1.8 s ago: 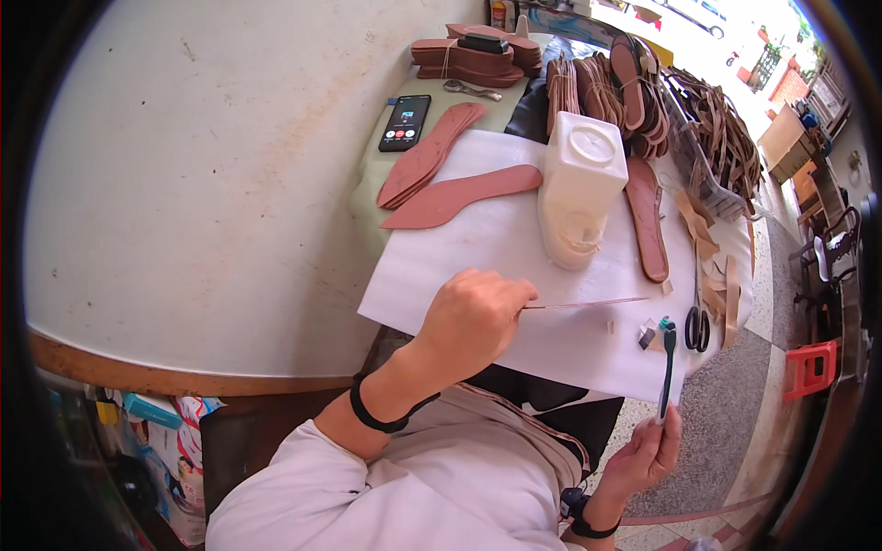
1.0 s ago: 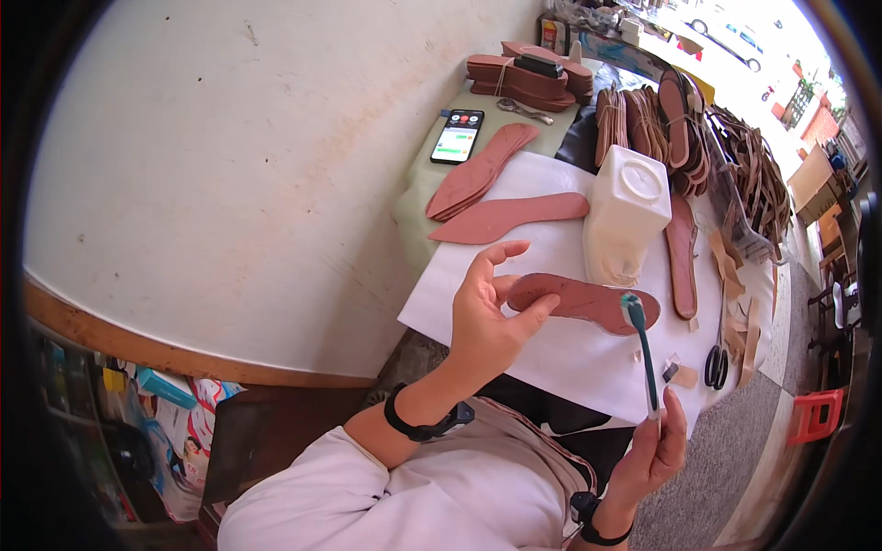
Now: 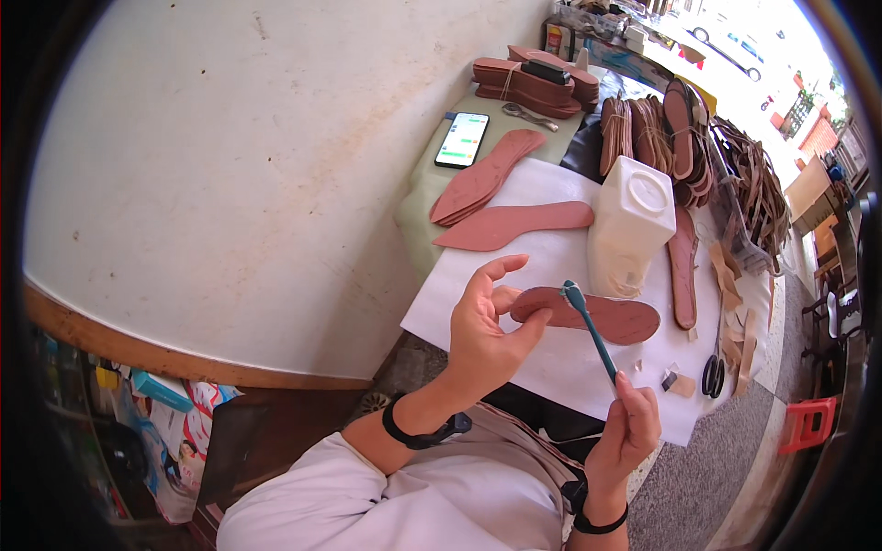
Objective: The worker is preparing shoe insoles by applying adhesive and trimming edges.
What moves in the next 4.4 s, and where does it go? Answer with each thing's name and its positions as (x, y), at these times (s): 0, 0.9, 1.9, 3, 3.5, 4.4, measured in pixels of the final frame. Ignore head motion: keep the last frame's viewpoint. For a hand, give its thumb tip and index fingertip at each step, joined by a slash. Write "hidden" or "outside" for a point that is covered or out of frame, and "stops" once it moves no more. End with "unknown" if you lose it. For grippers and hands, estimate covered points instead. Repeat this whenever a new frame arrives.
reddish-brown insole: (587, 313) (586, 314) (580, 313) (575, 312) (572, 315) (590, 338)
teal toothbrush: (598, 340) (594, 335) (606, 336) (602, 326) (667, 305) (652, 297)
left hand: (546, 316)/(521, 260) (541, 317)/(516, 260) (531, 317)/(510, 263) (527, 317)/(508, 261) (522, 319)/(508, 264) (536, 327)/(526, 264)
right hand: (622, 401)/(620, 378) (621, 397)/(619, 373) (631, 397)/(635, 372) (634, 389)/(633, 365) (695, 346)/(691, 327) (741, 365)/(740, 359)

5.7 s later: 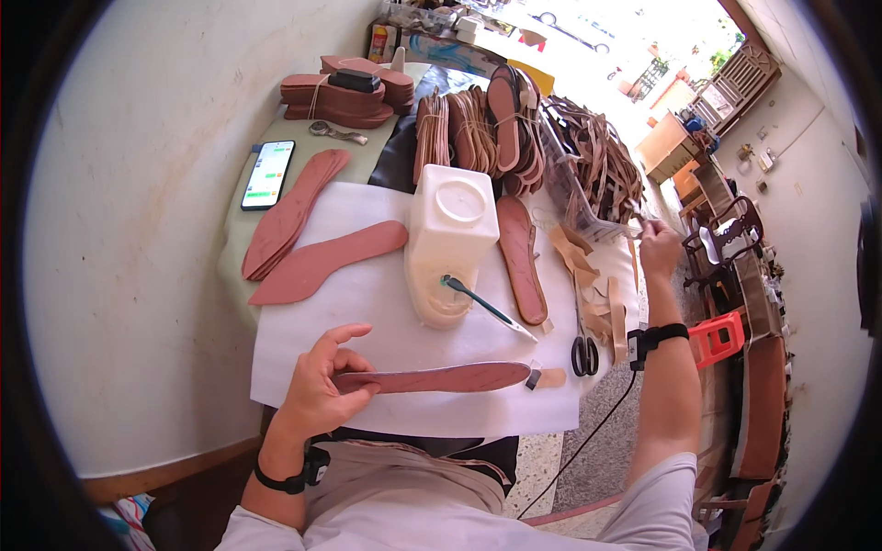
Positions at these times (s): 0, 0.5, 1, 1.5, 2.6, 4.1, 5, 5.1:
brown edging strip: (639, 225) (683, 220) (708, 383) (598, 417) (535, 415) (523, 421) (522, 431) (523, 431)
left hand: (371, 391)/(366, 329) (370, 388)/(362, 327) (366, 383)/(358, 324) (369, 386)/(370, 327) (372, 379)/(389, 323) stops
right hand: (649, 224)/(649, 225) (722, 250)/(719, 245) (810, 382)/(810, 353) (620, 362)/(615, 367) (500, 366)/(498, 360) (489, 365)/(489, 359) (485, 371)/(484, 362) (484, 371)/(485, 364)

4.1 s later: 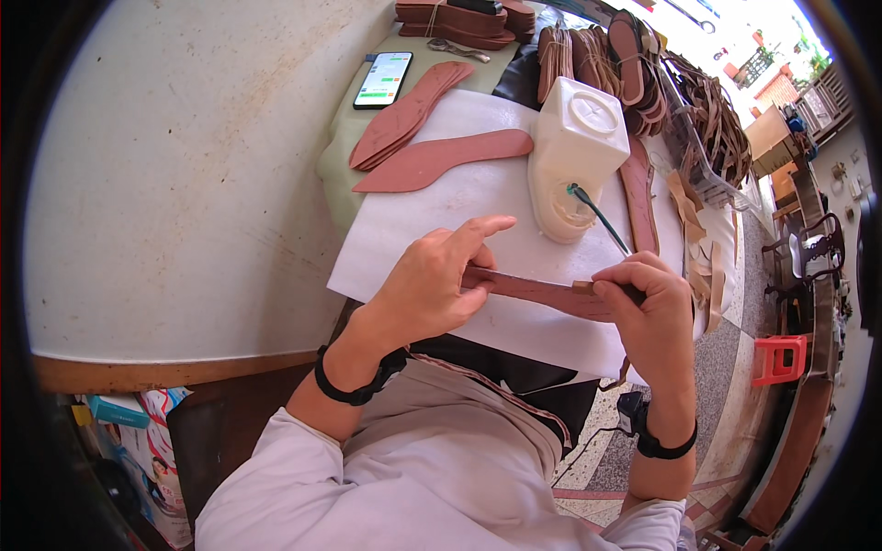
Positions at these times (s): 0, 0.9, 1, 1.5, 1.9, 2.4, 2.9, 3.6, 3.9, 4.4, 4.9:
brown edging strip: (627, 355) (623, 368) (624, 367) (622, 378) (621, 382) (654, 387) (653, 373) (661, 355) (666, 351) (666, 354) (663, 363)
left hand: (480, 282)/(512, 220) (480, 283)/(510, 220) (479, 283)/(509, 220) (576, 309)/(592, 273) (574, 294)/(576, 285) (572, 297)/(573, 293) stops
right hand: (606, 285)/(606, 279) (599, 292)/(601, 281) (598, 292)/(601, 283) (595, 298)/(601, 286) (594, 296)/(602, 285) (623, 337)/(628, 321) (646, 309)/(644, 307) (660, 310)/(660, 302) stops

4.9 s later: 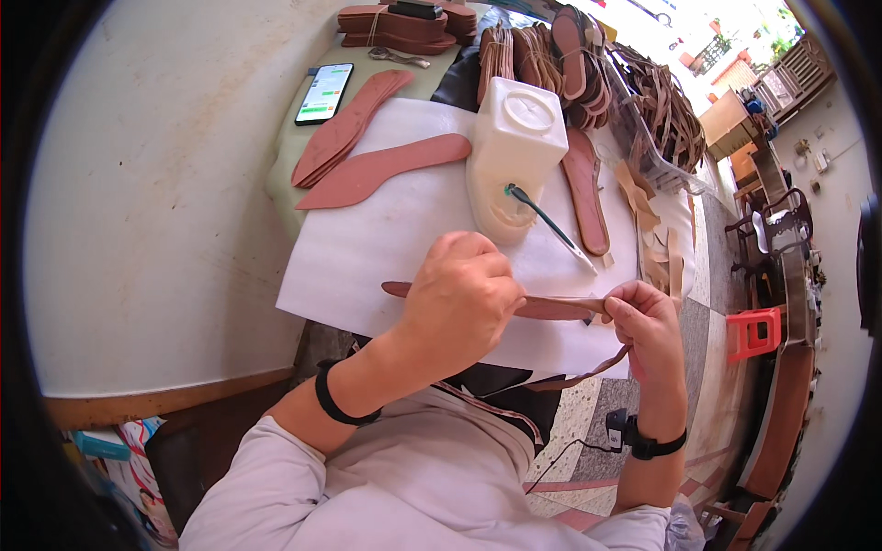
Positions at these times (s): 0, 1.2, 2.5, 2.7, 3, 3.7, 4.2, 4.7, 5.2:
reddish-brown insole: (493, 302) (499, 301) (497, 297) (500, 300) (493, 317) (414, 365) (407, 367) (398, 363) (395, 359)
brown edging strip: (619, 355) (609, 362) (606, 321) (611, 326) (614, 349) (546, 372) (533, 370) (528, 350) (509, 348)
left hand: (518, 300)/(516, 299) (511, 298)/(514, 295) (515, 292)/(517, 287) (519, 293)/(519, 287) (568, 334)/(572, 312) (519, 367)/(507, 359) (508, 371)/(486, 366) (491, 351)/(478, 345) (469, 330)/(458, 328)
right hand: (610, 301)/(608, 300) (596, 310)/(593, 307) (591, 310)/(593, 304) (597, 316)/(600, 312) (598, 338)/(604, 332) (556, 361)/(547, 367) (546, 358)/(537, 367) (551, 340)/(546, 342) (530, 343)/(528, 341)

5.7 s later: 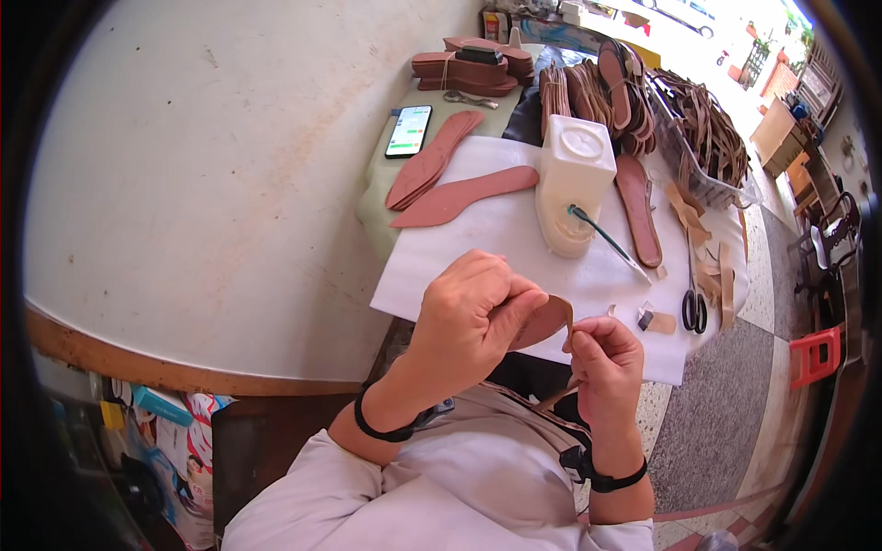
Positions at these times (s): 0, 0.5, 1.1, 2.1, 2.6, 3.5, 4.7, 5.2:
reddish-brown insole: (521, 328) (532, 328) (539, 336) (529, 350) (528, 344) (537, 341) (560, 362) (564, 365)
brown edging strip: (569, 328) (576, 316) (596, 340) (573, 320) (563, 315) (557, 312) (572, 340) (575, 352)
left hand: (540, 296)/(527, 297) (548, 295)/(535, 296) (575, 326)/(580, 298) (554, 294)/(540, 290) (538, 281)/(529, 283) (537, 274)/(530, 281) (557, 340)/(561, 328) (560, 341)/(556, 333)
right hand: (576, 336)/(575, 329) (572, 330)/(573, 324) (578, 333)/(581, 327) (594, 321)/(596, 314) (585, 327)/(585, 325) (569, 333)/(570, 330) (575, 350)/(578, 344) (586, 355)/(588, 351)

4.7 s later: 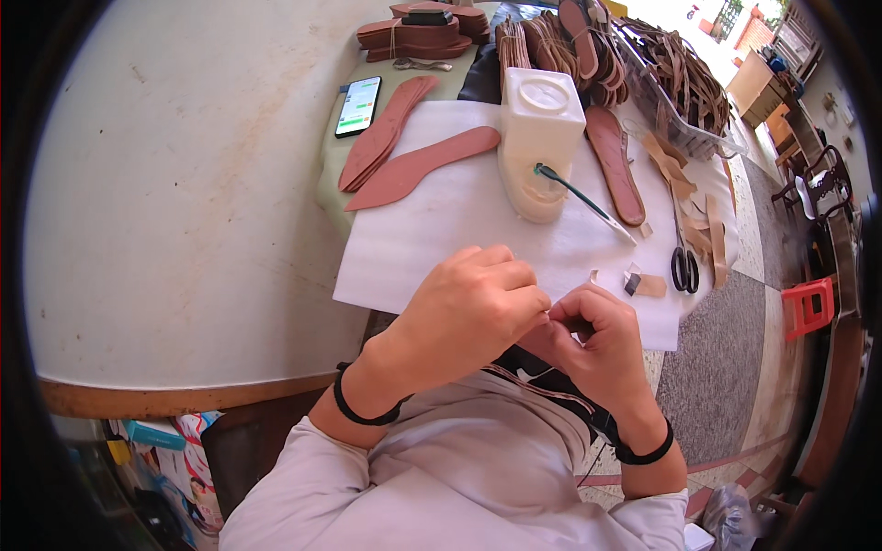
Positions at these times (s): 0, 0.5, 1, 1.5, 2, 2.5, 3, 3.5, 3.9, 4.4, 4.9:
reddish-brown insole: (540, 342) (545, 344) (543, 335) (533, 326) (537, 323) (546, 314) (546, 277) (554, 287) (561, 287) (563, 287) (555, 285)
brown edging strip: (551, 317) (556, 330) (565, 322) (559, 315) (555, 309) (560, 300) (557, 272) (568, 281) (585, 282) (602, 287) (602, 296)
left hand: (534, 318)/(537, 306) (538, 319)/(532, 312) (531, 307)/(529, 302) (523, 297)/(522, 292) (523, 291)/(518, 287) (531, 282)/(529, 277) (517, 261)/(517, 254) (548, 277)/(550, 273) (559, 282)/(557, 281) stops
right hand: (556, 326)/(558, 319) (569, 331)/(572, 326) (590, 320)/(590, 318) (592, 324)/(587, 319) (594, 325)/(587, 314) (600, 316)/(593, 307) (595, 289)/(595, 285) (588, 289)/(590, 285) (604, 287)/(608, 277) (630, 296)/(627, 285) (629, 303)/(626, 294)

